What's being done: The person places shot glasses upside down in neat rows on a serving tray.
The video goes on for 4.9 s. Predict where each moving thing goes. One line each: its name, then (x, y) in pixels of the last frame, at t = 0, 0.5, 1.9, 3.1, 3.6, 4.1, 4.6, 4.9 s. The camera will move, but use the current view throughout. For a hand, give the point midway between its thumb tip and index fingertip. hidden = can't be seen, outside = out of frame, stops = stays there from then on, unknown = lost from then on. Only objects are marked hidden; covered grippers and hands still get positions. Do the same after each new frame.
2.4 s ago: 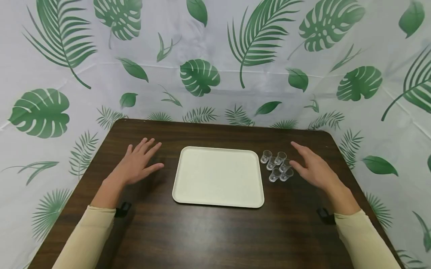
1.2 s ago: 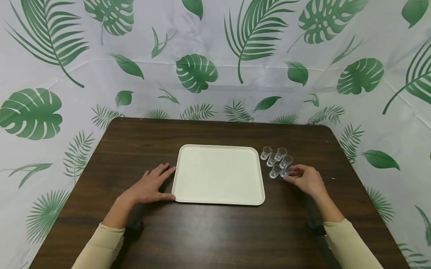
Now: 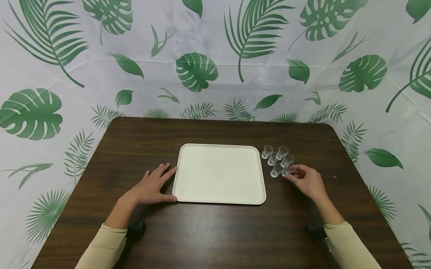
clear shot glass: (288, 171) (291, 169) (267, 149) (228, 156) (207, 159) (197, 159) (192, 158) (190, 156)
right hand: (290, 172) (293, 171) (271, 150) (229, 155) (209, 157) (200, 155) (193, 156) (190, 155)

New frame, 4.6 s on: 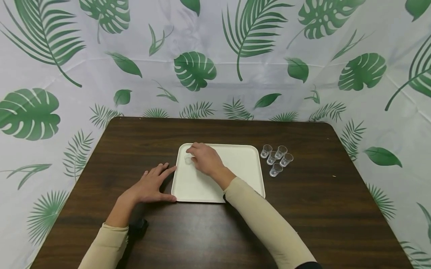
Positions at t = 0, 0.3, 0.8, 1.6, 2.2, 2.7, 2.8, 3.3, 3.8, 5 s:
clear shot glass: (287, 160) (287, 160) (287, 160) (287, 160) (287, 160) (287, 160) (287, 160) (287, 159) (287, 160) (294, 153)
right hand: (192, 155) (189, 155) (187, 154) (202, 148) (258, 144) (300, 151) (299, 153) (291, 159) (286, 162) (295, 155)

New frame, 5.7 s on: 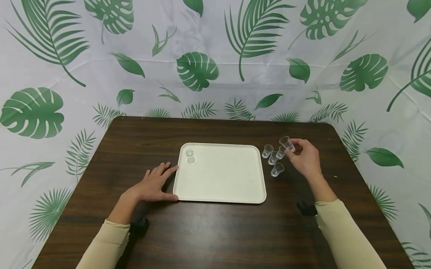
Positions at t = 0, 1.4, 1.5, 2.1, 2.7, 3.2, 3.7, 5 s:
clear shot glass: (287, 144) (232, 157) (228, 158) (214, 159) (205, 156) (203, 156) stops
right hand: (290, 146) (235, 156) (233, 157) (217, 158) (208, 154) (204, 153) (202, 154) (226, 148)

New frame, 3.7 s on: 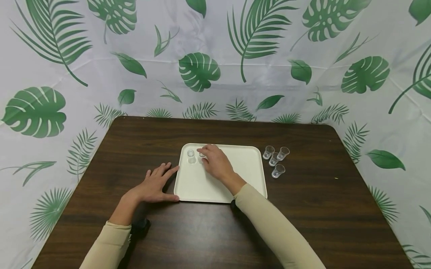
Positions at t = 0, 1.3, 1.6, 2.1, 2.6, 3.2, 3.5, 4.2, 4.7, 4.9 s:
right hand: (203, 155) (227, 148) (252, 143) (296, 141) (289, 153) (285, 154) (285, 155) (285, 154) (288, 152) (289, 150)

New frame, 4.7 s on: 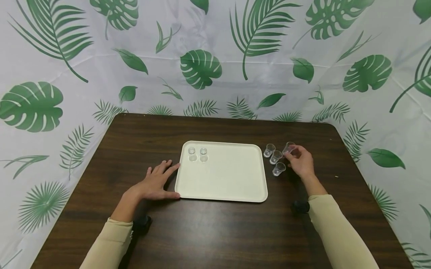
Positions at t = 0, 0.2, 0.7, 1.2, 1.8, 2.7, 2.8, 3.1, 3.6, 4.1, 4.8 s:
clear shot glass: (289, 149) (290, 147) (288, 139) (274, 135) (247, 147) (226, 156) (224, 155) (220, 154) (214, 154) stops
right hand: (289, 150) (290, 148) (289, 140) (276, 137) (249, 149) (226, 153) (225, 152) (221, 150) (215, 151) (213, 151) (226, 147)

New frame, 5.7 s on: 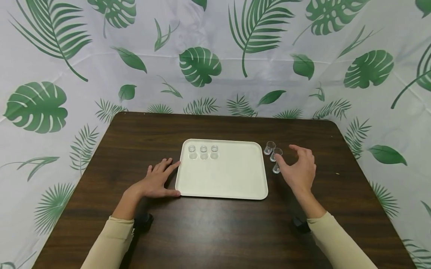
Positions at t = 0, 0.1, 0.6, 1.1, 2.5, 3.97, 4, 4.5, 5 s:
clear shot glass: (277, 167) (277, 167) (279, 166) (279, 166) (293, 160) (254, 151) (253, 151) (241, 153) (234, 152)
right hand: (284, 151) (285, 153) (279, 165) (278, 168) (292, 161) (257, 153) (256, 153) (245, 153) (238, 151)

